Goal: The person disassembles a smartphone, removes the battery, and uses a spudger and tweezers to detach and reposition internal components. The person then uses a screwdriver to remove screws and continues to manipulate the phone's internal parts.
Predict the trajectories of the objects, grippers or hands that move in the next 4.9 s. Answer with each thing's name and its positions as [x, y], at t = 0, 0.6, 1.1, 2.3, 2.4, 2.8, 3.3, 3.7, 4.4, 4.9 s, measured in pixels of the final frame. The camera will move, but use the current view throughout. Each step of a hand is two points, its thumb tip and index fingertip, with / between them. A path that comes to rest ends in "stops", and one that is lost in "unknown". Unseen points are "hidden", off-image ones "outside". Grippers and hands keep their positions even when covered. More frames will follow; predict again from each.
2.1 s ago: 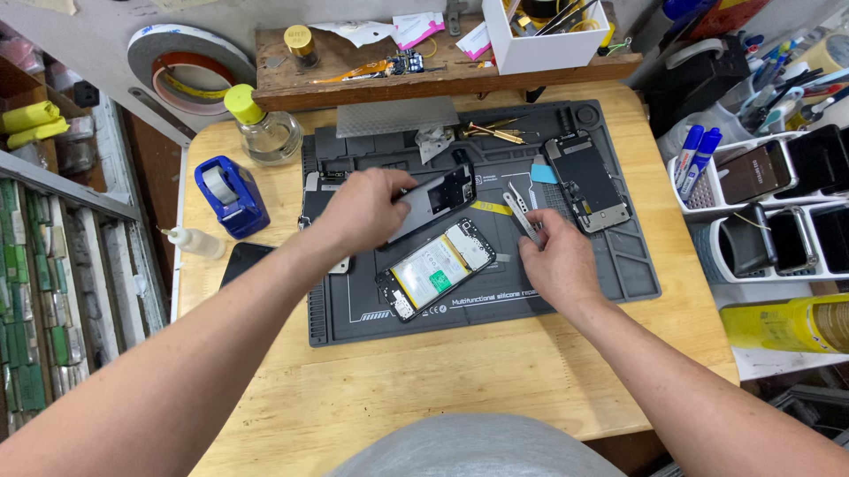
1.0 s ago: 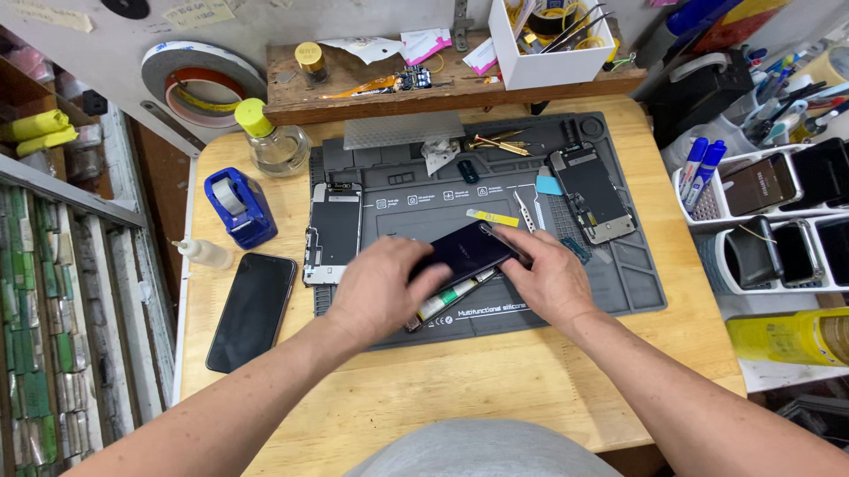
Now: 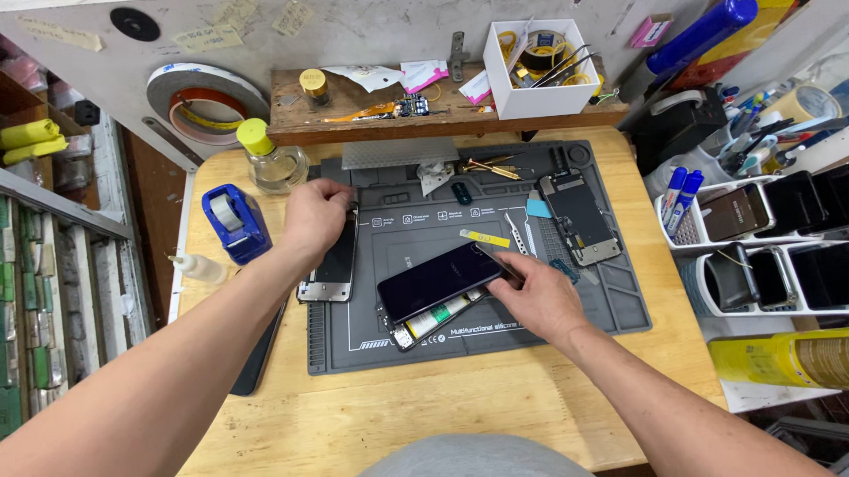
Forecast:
phone back cover, dark outside and grey inside: [439, 280] [413, 249] [414, 234] [392, 227] stops
opened smartphone with exposed battery: [438, 310] [438, 310] [438, 310] [440, 303] [437, 309] [451, 248] [454, 243] [454, 242] [456, 237] [465, 240]
left hand: [357, 193]/[357, 192] [378, 239]/[384, 215] [376, 231]/[384, 214] [435, 317]/[420, 277] [436, 297]/[429, 291] [433, 238]/[433, 230] [447, 259]/[446, 235] [443, 257]/[444, 231] [440, 254]/[447, 228] [445, 282]/[453, 223]
right hand: [485, 280]/[493, 261] [514, 273]/[519, 264] [513, 279]/[519, 264] [520, 281]/[527, 263] [517, 275]/[522, 258] [480, 260]/[464, 252] [480, 264]/[467, 242] [492, 251]/[465, 237] [487, 260]/[468, 233] [500, 254]/[477, 233]

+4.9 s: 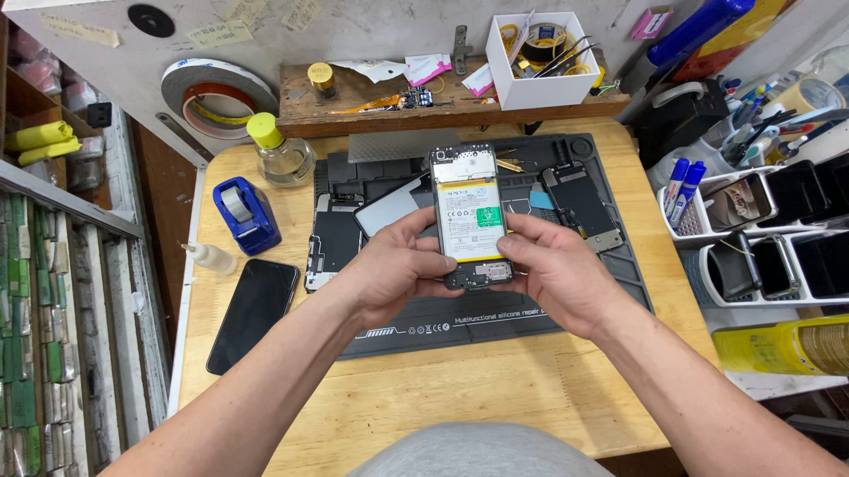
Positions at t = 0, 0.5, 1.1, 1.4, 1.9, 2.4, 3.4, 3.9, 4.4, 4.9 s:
opened smartphone with exposed battery: [471, 217] [470, 220] [471, 226] [470, 229] [459, 220] [467, 244] [467, 243] [466, 246] [469, 244] [444, 238]
left hand: [451, 264]/[459, 210] [451, 267]/[455, 218] [445, 268]/[466, 230] [442, 253]/[468, 234] [443, 255]/[457, 228] [447, 228]/[460, 216] [441, 226]/[458, 221] [434, 224]/[451, 219] [441, 221]/[457, 216] [418, 195]/[462, 212]
right hand: [505, 237]/[482, 219] [506, 241]/[484, 221] [505, 248]/[483, 230] [503, 252]/[482, 229] [496, 263]/[476, 256] [489, 261]/[484, 223] [493, 259]/[480, 243] [497, 252]/[477, 238] [502, 251]/[480, 237] [468, 245]/[464, 229]

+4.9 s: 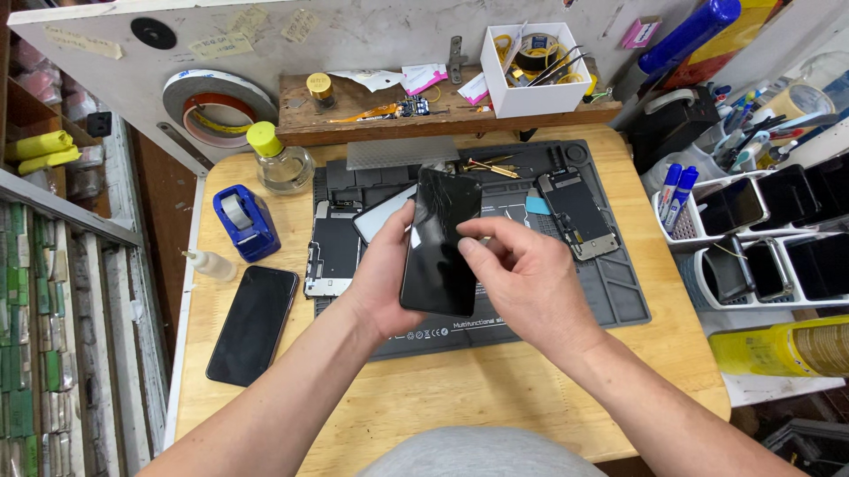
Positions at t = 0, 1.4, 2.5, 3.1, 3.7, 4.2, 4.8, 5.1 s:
phone back cover, dark outside and grey inside: [393, 212] [393, 212] [393, 212] [420, 201] [406, 238] [432, 231] stops
opened smartphone with exposed battery: [442, 242] [470, 246] [440, 287] stops
left hand: [416, 200]/[459, 217] [443, 228]/[453, 213] [443, 284]/[439, 254] [415, 239]/[401, 184] [402, 273]/[388, 223] [427, 250]/[414, 215] [383, 196]/[379, 195] [381, 199]/[375, 198]
right hand: [465, 249]/[462, 233] [484, 262]/[475, 248] [543, 285]/[547, 281] [547, 282]/[554, 281] stops

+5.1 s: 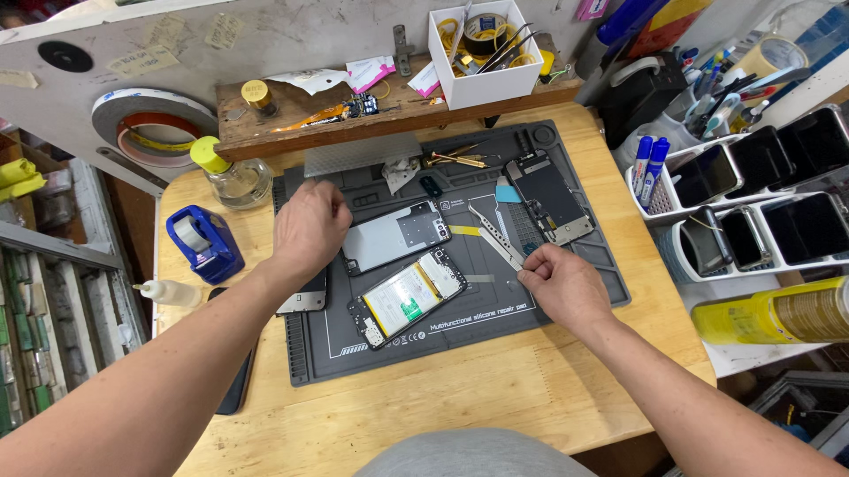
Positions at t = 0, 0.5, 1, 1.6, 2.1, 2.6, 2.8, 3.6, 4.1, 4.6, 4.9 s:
gold precision screwdriver: hidden hidden hidden hidden hidden hidden hidden hidden [453, 163] [487, 215] [467, 230]
left hand: [342, 207]/[336, 206] [380, 220]/[382, 217] [437, 161]/[429, 157] [464, 159]/[457, 151] [433, 174]/[420, 150] [447, 161]/[439, 151] [457, 160]/[449, 144] [428, 177]/[427, 163] [449, 165]/[438, 158] [461, 234]/[437, 192] [408, 320]/[412, 281]
right hand: [522, 278]/[530, 275] [491, 286]/[496, 283] [487, 288]/[491, 285] [489, 289]/[493, 286] [488, 288]/[491, 288] [488, 288]/[492, 288] [488, 289]/[492, 289] [489, 290]/[493, 290] [491, 285]/[494, 280] [471, 219]/[473, 205] [461, 226]/[460, 209]

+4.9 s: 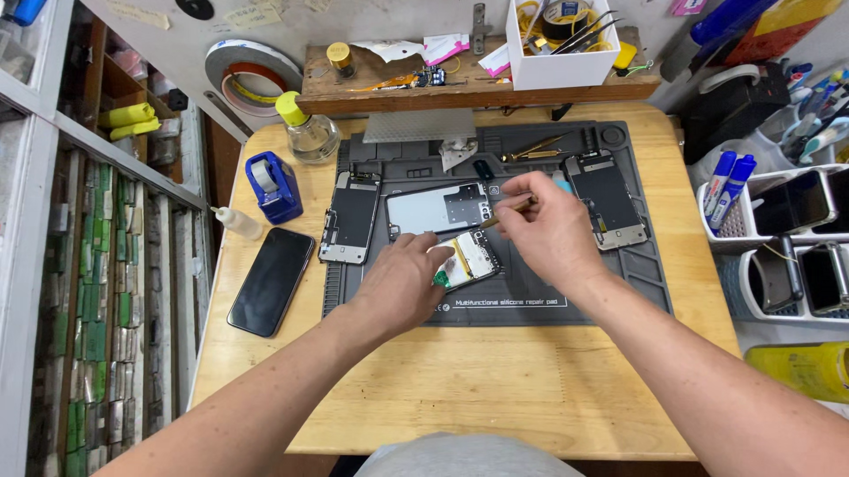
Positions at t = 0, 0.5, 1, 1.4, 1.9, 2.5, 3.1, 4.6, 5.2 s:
gold precision screwdriver: [505, 213] [480, 227] [472, 224] [456, 217] [463, 221] hidden hidden [442, 216] [448, 233]
left hand: [435, 289]/[445, 254] [426, 299]/[435, 263] [424, 298]/[433, 262] [426, 298]/[435, 259] [418, 298]/[433, 259] [418, 296]/[433, 261] [416, 296]/[434, 260] [421, 297]/[437, 259] [432, 255]/[434, 235]
right hand: [500, 208]/[502, 193] [471, 221]/[477, 212] [458, 224]/[463, 214] [451, 218]/[456, 211] [456, 220]/[463, 213] [444, 220]/[465, 223] [439, 219]/[438, 198] [443, 220]/[416, 200] [463, 219]/[454, 209]

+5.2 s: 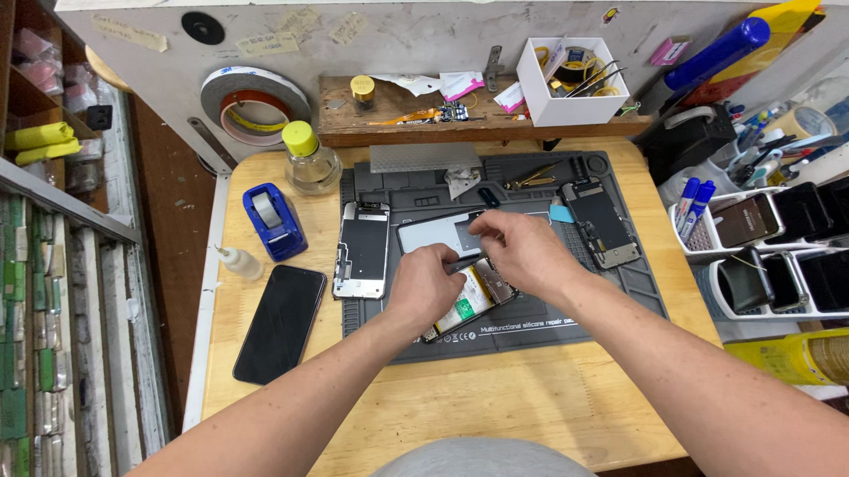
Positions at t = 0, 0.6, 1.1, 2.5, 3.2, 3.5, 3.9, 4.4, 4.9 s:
gold precision screwdriver: [474, 257] [502, 237] [521, 250] [491, 271] [482, 265] [478, 262] [478, 262] [501, 263] [527, 254]
left hand: [457, 279]/[453, 259] [466, 260]/[464, 260] [421, 240]/[420, 231] [463, 324]/[471, 265] [460, 322]/[466, 271] [460, 324]/[468, 269] [463, 323]/[469, 268] [462, 319]/[467, 270] [478, 275]/[476, 274]
right hand: [490, 243]/[477, 233] [499, 236]/[490, 215] [521, 248]/[514, 230] [494, 279]/[478, 265] [476, 266]/[463, 261] [493, 267]/[464, 255] [487, 275]/[469, 258] [511, 268]/[489, 254] [530, 252]/[520, 236]

